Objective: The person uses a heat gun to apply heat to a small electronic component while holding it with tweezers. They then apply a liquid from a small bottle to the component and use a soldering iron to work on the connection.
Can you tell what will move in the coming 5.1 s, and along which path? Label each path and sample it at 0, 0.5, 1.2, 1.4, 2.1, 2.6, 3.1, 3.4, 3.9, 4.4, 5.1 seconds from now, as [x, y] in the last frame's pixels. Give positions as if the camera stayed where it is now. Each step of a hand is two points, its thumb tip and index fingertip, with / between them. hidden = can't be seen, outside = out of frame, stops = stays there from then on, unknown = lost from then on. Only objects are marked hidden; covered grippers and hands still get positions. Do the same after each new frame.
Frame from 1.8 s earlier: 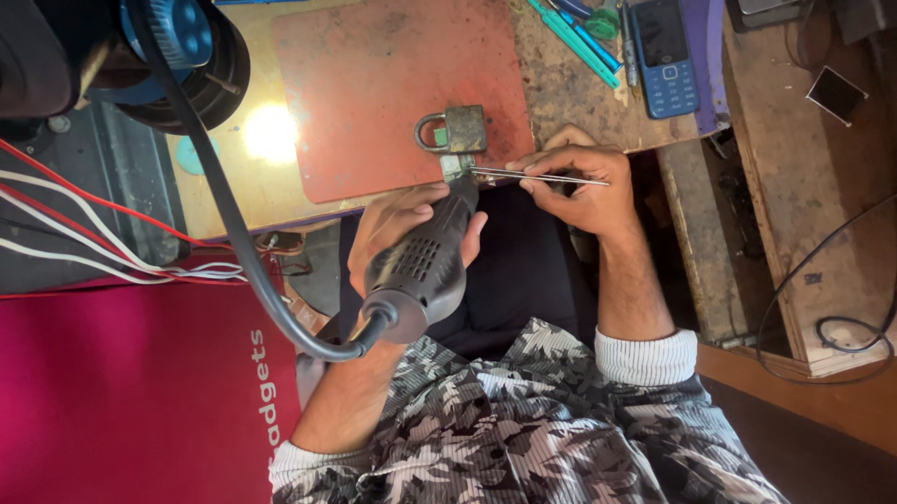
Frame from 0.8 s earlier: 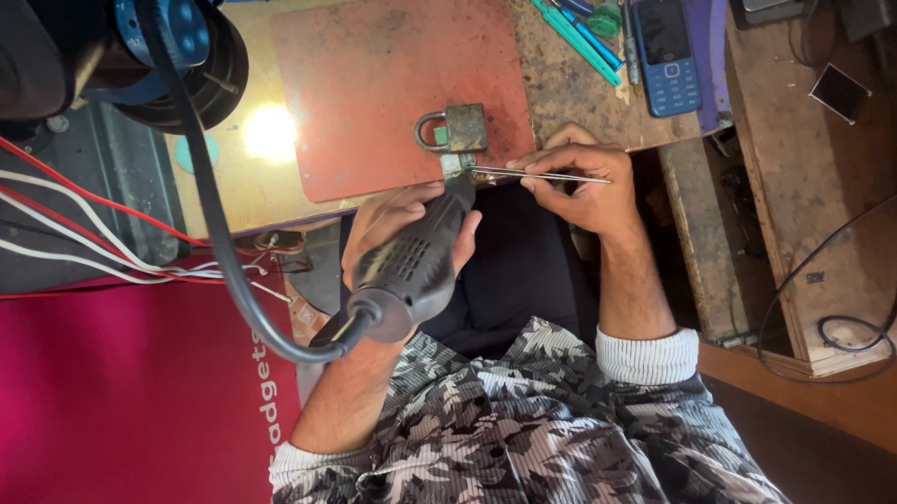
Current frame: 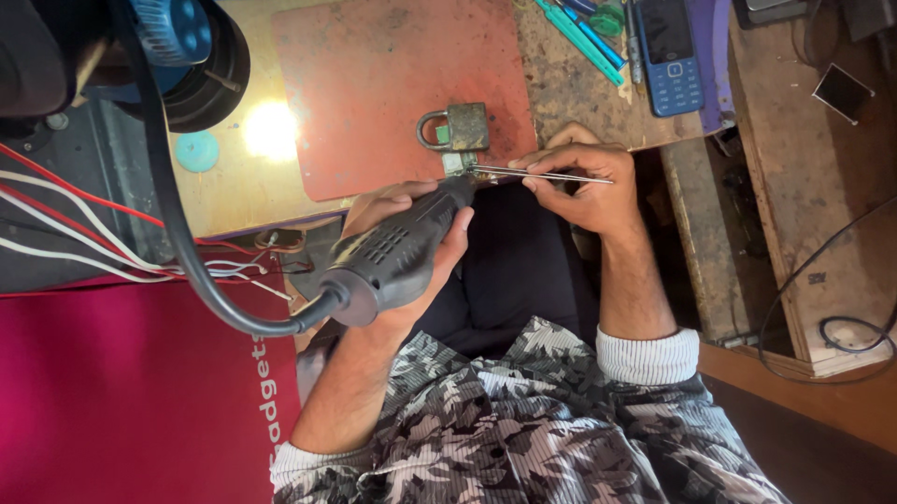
black heat gun: [397, 252] [392, 257] [365, 266] [353, 269] [370, 256] [362, 252] [365, 251] [372, 252] [348, 254] [342, 255] [358, 249]
left hand: [466, 219]/[404, 199] [467, 219]/[401, 200] [443, 223]/[372, 208] [436, 228]/[360, 213] [453, 218]/[383, 196] [446, 214]/[384, 196] [451, 216]/[384, 186] [458, 220]/[395, 189] [443, 218]/[375, 191] [444, 219]/[372, 188] [450, 218]/[386, 183]

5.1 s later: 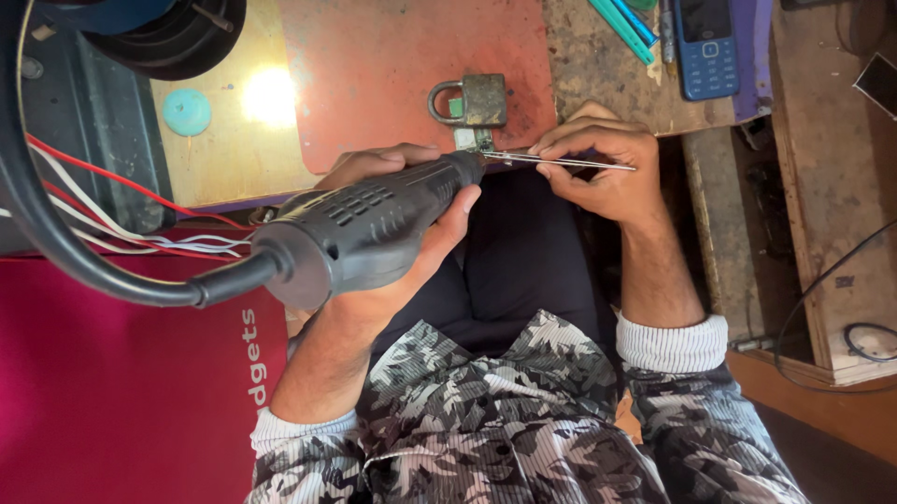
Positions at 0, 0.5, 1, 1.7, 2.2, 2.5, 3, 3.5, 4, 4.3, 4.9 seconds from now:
black heat gun: [370, 224] [392, 225] [413, 228] [422, 227] [422, 227] [421, 225] [421, 226] [392, 225] stops
left hand: [468, 197]/[404, 154] [476, 201]/[412, 156] [490, 204]/[429, 159] [497, 199]/[437, 158] [495, 196]/[437, 160] [495, 201]/[437, 159] [496, 205]/[439, 160] [477, 197]/[413, 157] stops

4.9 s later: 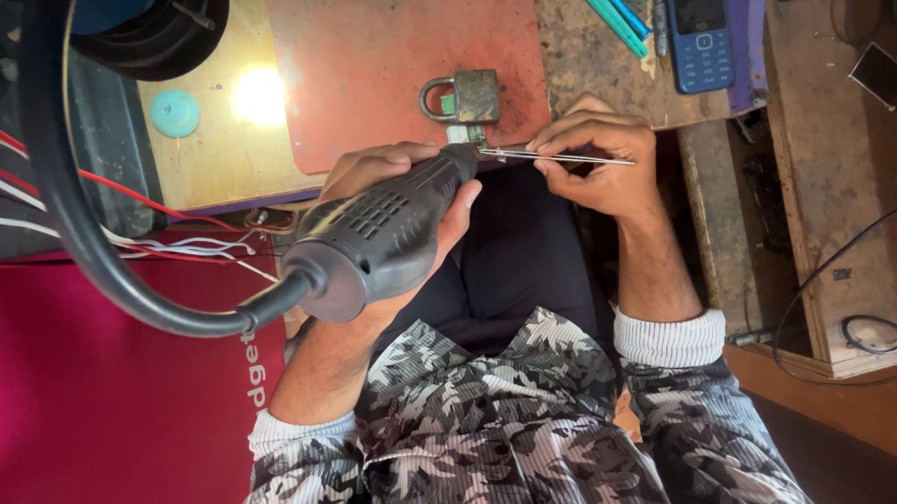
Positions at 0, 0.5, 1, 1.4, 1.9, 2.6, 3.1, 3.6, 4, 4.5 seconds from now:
black heat gun: [384, 227] [375, 229] [399, 229] [393, 229] [397, 230] [393, 230] [396, 231] [391, 232] [397, 231] [404, 230]

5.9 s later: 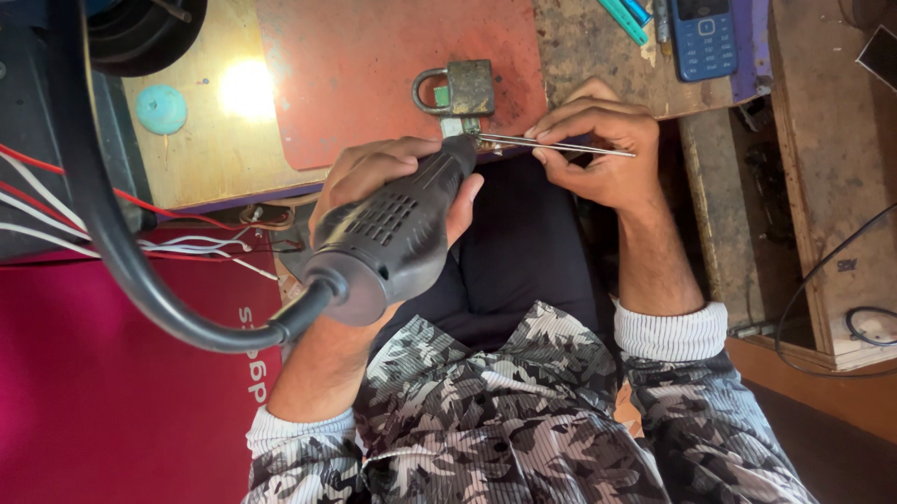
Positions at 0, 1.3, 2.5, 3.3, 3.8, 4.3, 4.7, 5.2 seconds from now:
black heat gun: [394, 225] [384, 232] [379, 228] stops

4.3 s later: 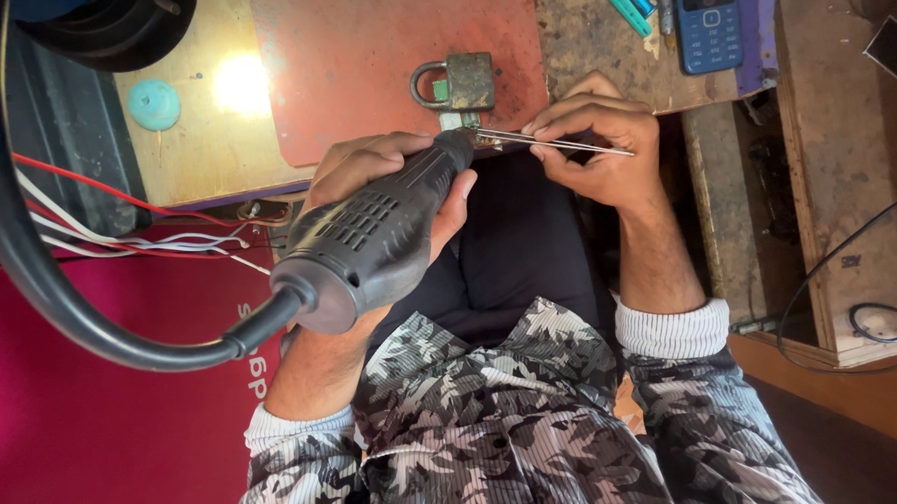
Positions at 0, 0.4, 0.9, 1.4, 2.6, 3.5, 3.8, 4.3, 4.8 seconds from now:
black heat gun: [371, 225] [373, 225] [376, 224] [380, 226] [386, 226] [377, 225] [382, 226] [380, 226] [399, 224]

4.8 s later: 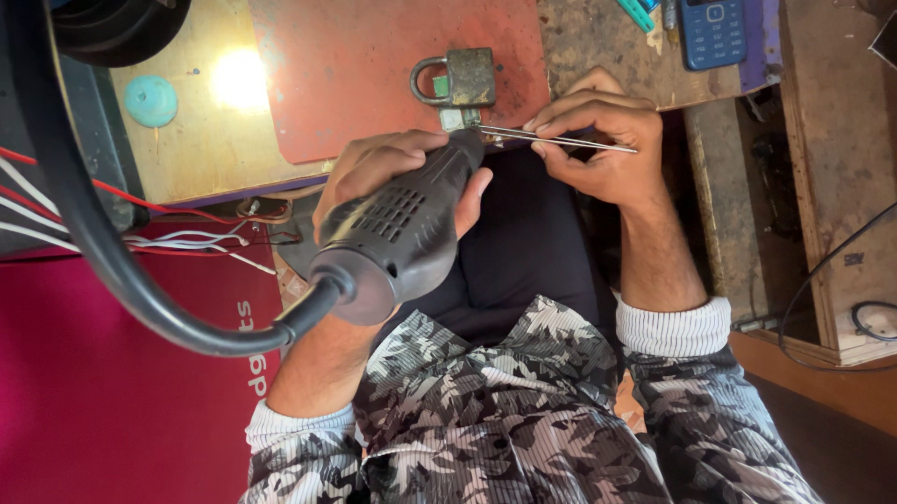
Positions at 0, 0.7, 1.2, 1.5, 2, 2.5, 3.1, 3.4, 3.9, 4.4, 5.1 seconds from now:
metal tweezers: [558, 139] [558, 139] [584, 132] [582, 132] [583, 136] [566, 147] [558, 146] stops
right hand: [534, 146]/[544, 131] [534, 144]/[542, 131] [559, 130]/[574, 115] [561, 131]/[567, 111] [564, 139]/[573, 120] [549, 153]/[553, 133] [538, 154]/[542, 133] stops

